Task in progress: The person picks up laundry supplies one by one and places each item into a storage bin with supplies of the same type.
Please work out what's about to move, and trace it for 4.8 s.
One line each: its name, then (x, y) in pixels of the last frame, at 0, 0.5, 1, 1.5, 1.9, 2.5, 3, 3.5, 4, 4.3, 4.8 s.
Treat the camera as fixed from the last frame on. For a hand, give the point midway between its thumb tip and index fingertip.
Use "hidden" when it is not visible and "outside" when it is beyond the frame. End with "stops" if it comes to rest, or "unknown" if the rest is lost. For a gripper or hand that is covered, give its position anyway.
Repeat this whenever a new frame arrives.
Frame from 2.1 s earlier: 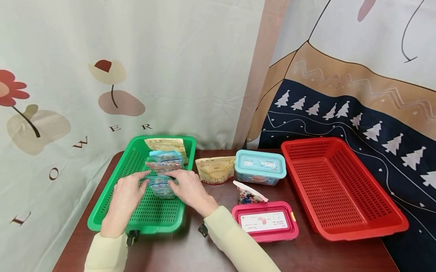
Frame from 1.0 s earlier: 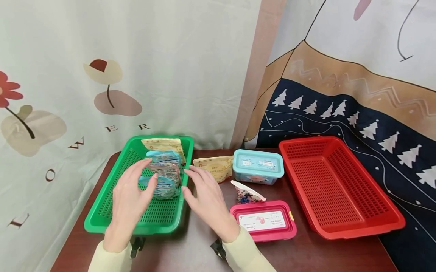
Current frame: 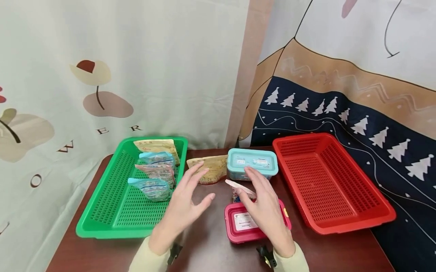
white floral cartoon pouch: (239, 191) (239, 191) (239, 191) (243, 193) (242, 193) (238, 192) (228, 191) (214, 192) (197, 194) (187, 194) (166, 200)
left hand: (205, 183) (224, 184) (231, 186) (231, 187) (231, 185) (226, 182) (216, 178) (200, 176) (182, 178) (170, 179) (145, 185)
right hand: (235, 180) (247, 186) (246, 192) (245, 194) (246, 191) (243, 187) (234, 182) (220, 179) (202, 181) (191, 181) (169, 185)

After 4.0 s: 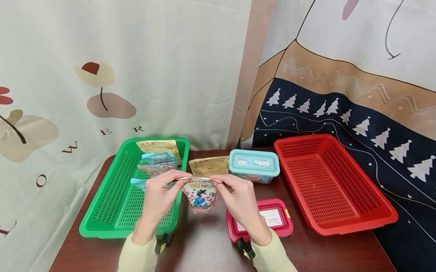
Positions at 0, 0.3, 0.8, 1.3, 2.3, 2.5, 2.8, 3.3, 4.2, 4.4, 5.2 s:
white floral cartoon pouch: (200, 194) (190, 194) (169, 200) (151, 201) (152, 202) (154, 201) stops
left hand: (184, 179) (172, 179) (147, 186) (125, 186) (130, 189) (132, 189) (133, 191) (133, 196) (137, 190) (138, 188) (195, 176)
right hand: (204, 181) (193, 182) (172, 185) (151, 188) (149, 189) (150, 189) (151, 191) (151, 195) (163, 195) (173, 198) (222, 189)

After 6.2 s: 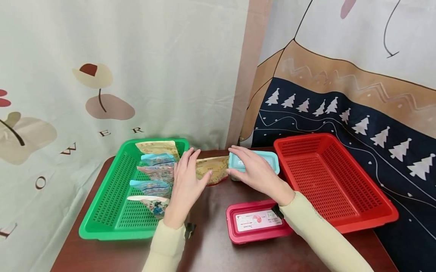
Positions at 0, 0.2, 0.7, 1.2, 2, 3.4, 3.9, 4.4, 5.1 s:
yellow pouch with red base: (213, 169) (213, 169) (213, 169) (213, 170) (211, 170) (210, 175) (208, 180) (202, 186) (178, 195)
left hand: (199, 161) (199, 159) (198, 159) (194, 161) (190, 159) (186, 161) (184, 166) (175, 173) (149, 180)
right hand: (222, 161) (218, 158) (213, 158) (212, 159) (212, 158) (215, 162) (214, 167) (209, 174) (187, 186)

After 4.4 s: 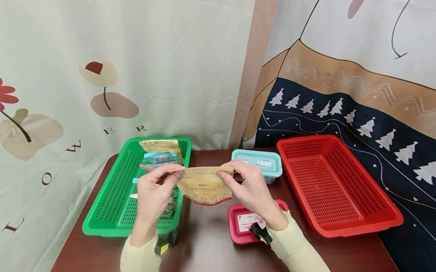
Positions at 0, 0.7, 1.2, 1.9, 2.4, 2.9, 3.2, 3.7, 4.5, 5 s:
yellow pouch with red base: (205, 185) (180, 194) (161, 203) (143, 206) (146, 206) (147, 210) stops
left hand: (178, 172) (152, 179) (130, 188) (113, 192) (118, 194) (122, 199) (122, 201) (121, 200) (130, 189) (155, 182)
right hand: (212, 174) (190, 185) (169, 197) (146, 201) (149, 201) (151, 206) (151, 207) (151, 206) (173, 190) (201, 181)

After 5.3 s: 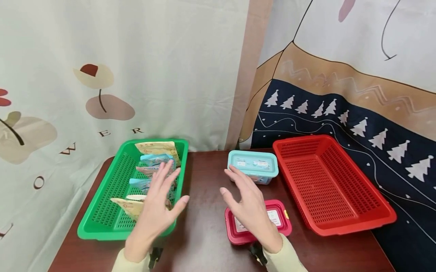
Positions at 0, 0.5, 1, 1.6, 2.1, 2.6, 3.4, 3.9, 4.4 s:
pink box with white label: (258, 221) (258, 221) (258, 221) (258, 221) (251, 218) (236, 208) (235, 206) (235, 207) (239, 203)
left hand: (178, 183) (214, 192) (225, 200) (226, 207) (221, 209) (206, 197) (203, 198) (202, 201) (207, 198)
right hand: (217, 181) (248, 181) (263, 190) (270, 198) (264, 199) (250, 191) (252, 196) (252, 202) (256, 198)

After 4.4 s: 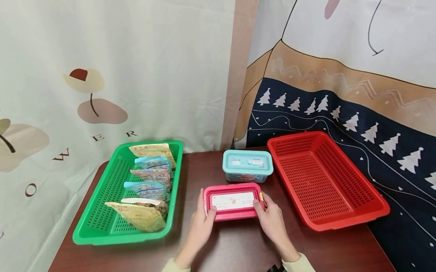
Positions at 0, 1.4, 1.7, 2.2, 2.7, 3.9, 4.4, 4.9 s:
pink box with white label: (233, 202) (290, 166) (303, 157) (315, 151) (317, 153) (308, 160) stops
left hand: (203, 199) (260, 168) (273, 156) (287, 150) (293, 154) (290, 159) (297, 159) (283, 152)
right hand: (252, 197) (315, 157) (328, 151) (338, 144) (336, 147) (323, 154) (324, 152) (328, 146)

